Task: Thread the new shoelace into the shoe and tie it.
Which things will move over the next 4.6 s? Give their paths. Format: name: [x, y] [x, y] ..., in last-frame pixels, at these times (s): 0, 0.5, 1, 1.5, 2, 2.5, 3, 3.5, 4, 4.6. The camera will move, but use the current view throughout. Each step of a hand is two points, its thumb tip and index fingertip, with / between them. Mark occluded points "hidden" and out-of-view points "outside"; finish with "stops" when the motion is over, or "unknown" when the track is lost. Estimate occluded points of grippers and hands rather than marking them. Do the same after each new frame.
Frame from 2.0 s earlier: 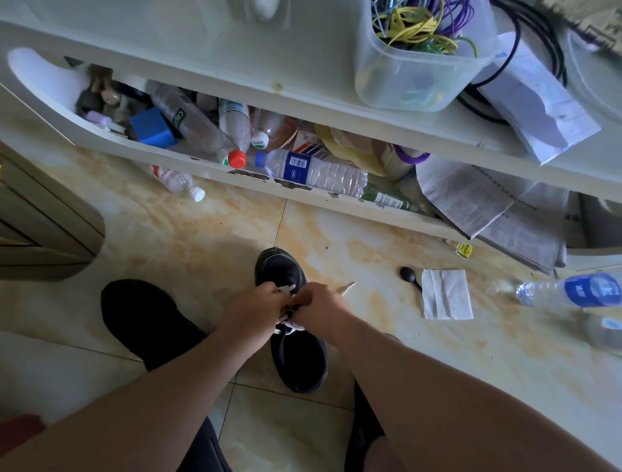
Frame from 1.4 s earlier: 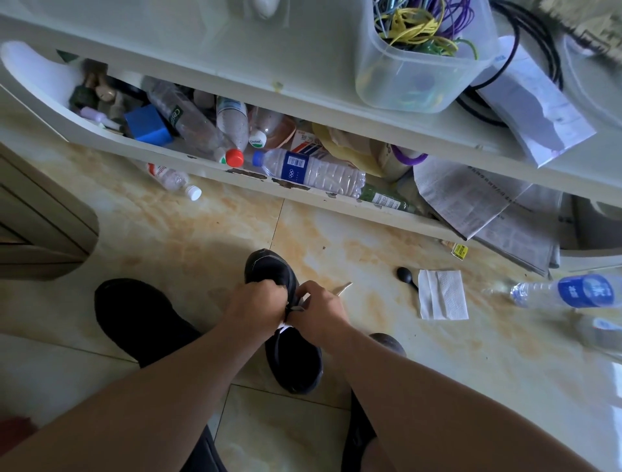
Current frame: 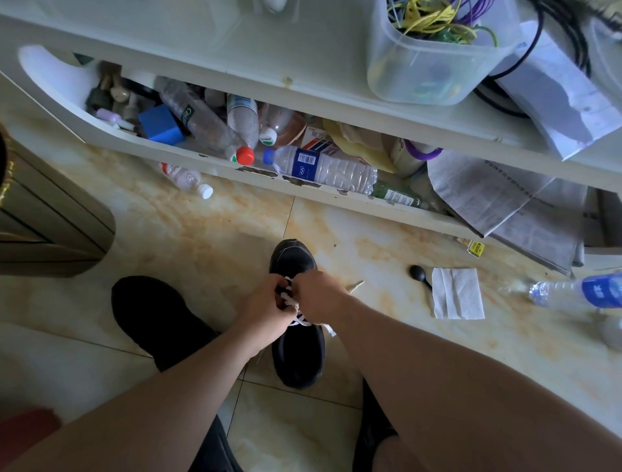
black sneaker with white lace: [296, 314] [295, 319] [294, 318] [294, 319] [292, 325] [293, 325] [292, 324] [291, 321] [294, 324] [304, 284]
white shoelace: [295, 311] [298, 308] [293, 314] [294, 311] [291, 325] [297, 313] [294, 320] [293, 309] [296, 309] [306, 269]
left hand: [287, 307]/[293, 297] [295, 301]/[298, 293] [282, 288]/[290, 294] [280, 286]/[297, 290] [287, 302]/[288, 302] [283, 277]/[288, 283] [286, 292]/[288, 287] [275, 285]/[285, 290] [289, 331]/[277, 279] [279, 290]/[265, 287]
right hand: [312, 301]/[309, 304] [306, 287]/[303, 293] [306, 295]/[296, 298] [313, 290]/[303, 293] [291, 309]/[301, 299] [313, 294]/[304, 287] [309, 298]/[299, 293] [315, 285]/[308, 289] [303, 346]/[311, 296] [325, 290]/[328, 280]

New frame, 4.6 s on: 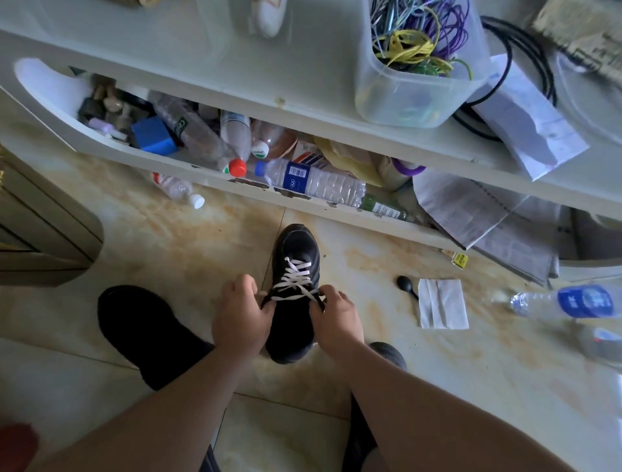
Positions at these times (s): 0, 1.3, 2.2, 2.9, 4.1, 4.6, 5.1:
black sneaker with white lace: [294, 294] [305, 299] [304, 308] [304, 308] [301, 307] [300, 305] [301, 311]
white shoelace: [295, 279] [307, 283] [308, 287] [300, 292] [298, 289] [301, 287] [298, 291]
left hand: [268, 300]/[255, 297] [311, 304]/[316, 312] [280, 262]/[279, 267] [284, 265]/[293, 270] [310, 279]/[309, 292] [297, 273]/[297, 283] [302, 293]/[307, 304]
right hand: [314, 300]/[317, 290] [325, 310]/[324, 314] [370, 263]/[365, 282] [320, 279]/[317, 299] [303, 283]/[302, 286] [308, 275]/[303, 273] [317, 291]/[305, 285]

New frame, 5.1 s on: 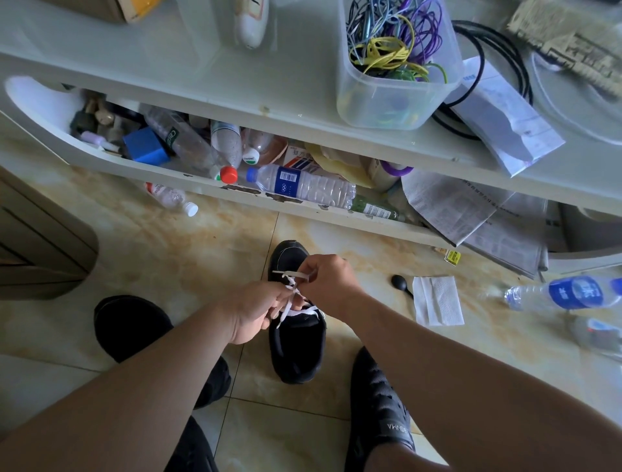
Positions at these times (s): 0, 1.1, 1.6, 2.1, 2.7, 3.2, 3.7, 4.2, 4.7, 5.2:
black sneaker with white lace: [295, 313] [297, 316] [286, 305] [284, 303] [282, 303] stops
white shoelace: [293, 294] [293, 296] [289, 297] [284, 294] [281, 293] [286, 293] [273, 300] [280, 288] [273, 292] [276, 288]
left hand: [296, 295]/[302, 306] [247, 267]/[265, 276] [287, 283]/[278, 276] [283, 318]/[274, 281] [280, 319]/[274, 279] [293, 276]/[290, 280] [296, 269]/[287, 272] [278, 293]/[261, 307] [271, 267]/[273, 282] [275, 267]/[253, 253]
right hand: [311, 292]/[299, 287] [318, 258]/[314, 284] [351, 263]/[339, 276] [303, 319]/[309, 289] [324, 293]/[328, 312] [312, 271]/[318, 291] [280, 283]/[274, 293] [296, 271]/[284, 286] [283, 284]/[284, 287] [278, 281]/[276, 292]

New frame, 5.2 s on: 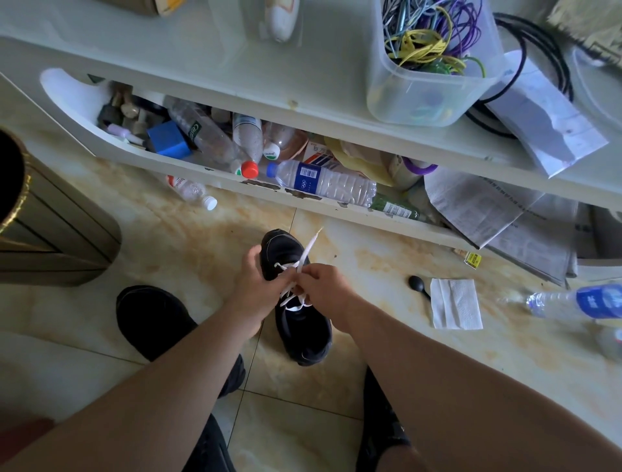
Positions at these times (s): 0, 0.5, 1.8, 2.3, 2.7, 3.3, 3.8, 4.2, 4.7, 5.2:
black sneaker with white lace: [295, 299] [295, 299] [296, 297] [299, 298] [297, 293] [298, 289] [303, 289] [311, 303] [310, 303] [307, 276]
white shoelace: [294, 284] [295, 287] [296, 286] [301, 277] [299, 270] [298, 287] [305, 290] [313, 299] [313, 304] [310, 283]
left hand: [294, 264]/[272, 248] [294, 281]/[297, 291] [289, 340]/[286, 328] [291, 294]/[284, 292] [284, 290]/[285, 289] [278, 284]/[268, 289] [295, 267]/[291, 268] [295, 274]/[293, 278] [314, 289]/[299, 282] [296, 280]/[305, 290]
right hand: [296, 277]/[293, 289] [298, 280]/[288, 277] [320, 311]/[324, 295] [328, 309]/[334, 305] [314, 303]/[322, 295] [295, 338]/[298, 330] [317, 319]/[318, 265] [324, 331]/[329, 291] [319, 325]/[326, 286] [331, 300]/[339, 295]

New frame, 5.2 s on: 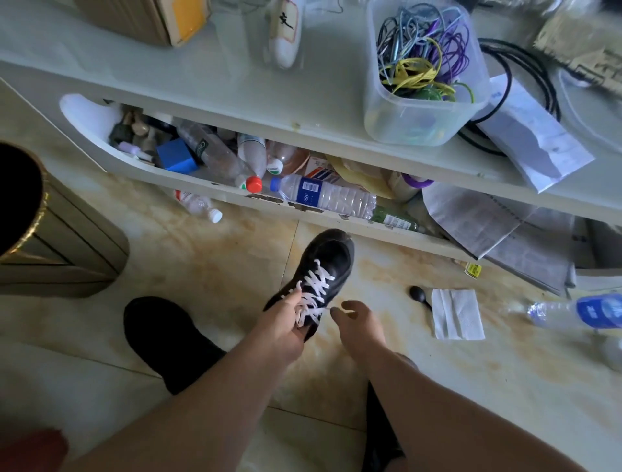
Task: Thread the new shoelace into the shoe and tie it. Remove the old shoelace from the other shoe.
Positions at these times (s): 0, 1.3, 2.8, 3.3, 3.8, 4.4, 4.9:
black sneaker with white lace: [309, 287] [289, 301] [293, 312] stops
white shoelace: [312, 294] [292, 281] stops
all-black sneaker: [173, 344] [173, 344] [156, 364] hidden hidden hidden hidden
left hand: [298, 291]/[307, 300] [285, 306]/[282, 305] [175, 371]/[146, 344] [67, 396]/[95, 360] unknown
right hand: [333, 310]/[340, 305] [311, 297]/[305, 287] [215, 375]/[229, 369] [198, 321]/[203, 319] unknown

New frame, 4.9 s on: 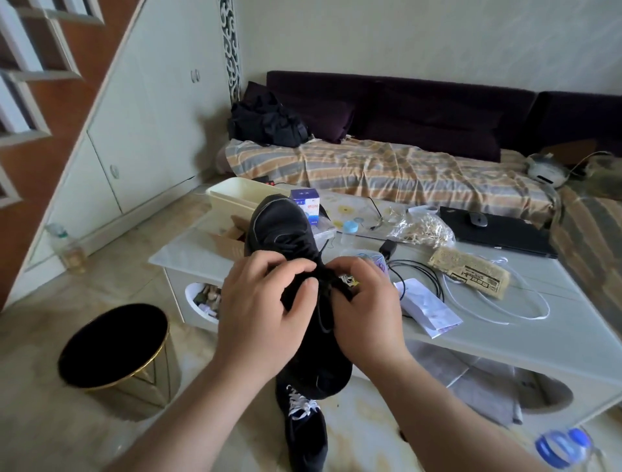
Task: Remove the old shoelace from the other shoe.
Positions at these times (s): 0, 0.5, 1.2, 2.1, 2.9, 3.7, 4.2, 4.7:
all-black sneaker: [301, 297] [300, 313] [299, 330] [296, 341] [255, 336] [276, 306] [280, 311] [286, 327]
black shoelace: [296, 251] [279, 263] [311, 286] [300, 294] [269, 300] [272, 274] [279, 273] [302, 288]
left hand: [307, 275]/[310, 267] [258, 226]/[269, 244] [305, 278]/[300, 293] [293, 307]/[289, 289] [236, 288]/[249, 287] [291, 278]/[284, 257] [251, 273]/[252, 284] [297, 287]/[294, 301]
right hand: [333, 292]/[324, 270] [324, 301]/[313, 283] [318, 294]/[318, 288] [310, 304]/[310, 288] [310, 293]/[327, 272] [308, 291]/[310, 288] [317, 282]/[315, 287] [307, 295]/[307, 294]

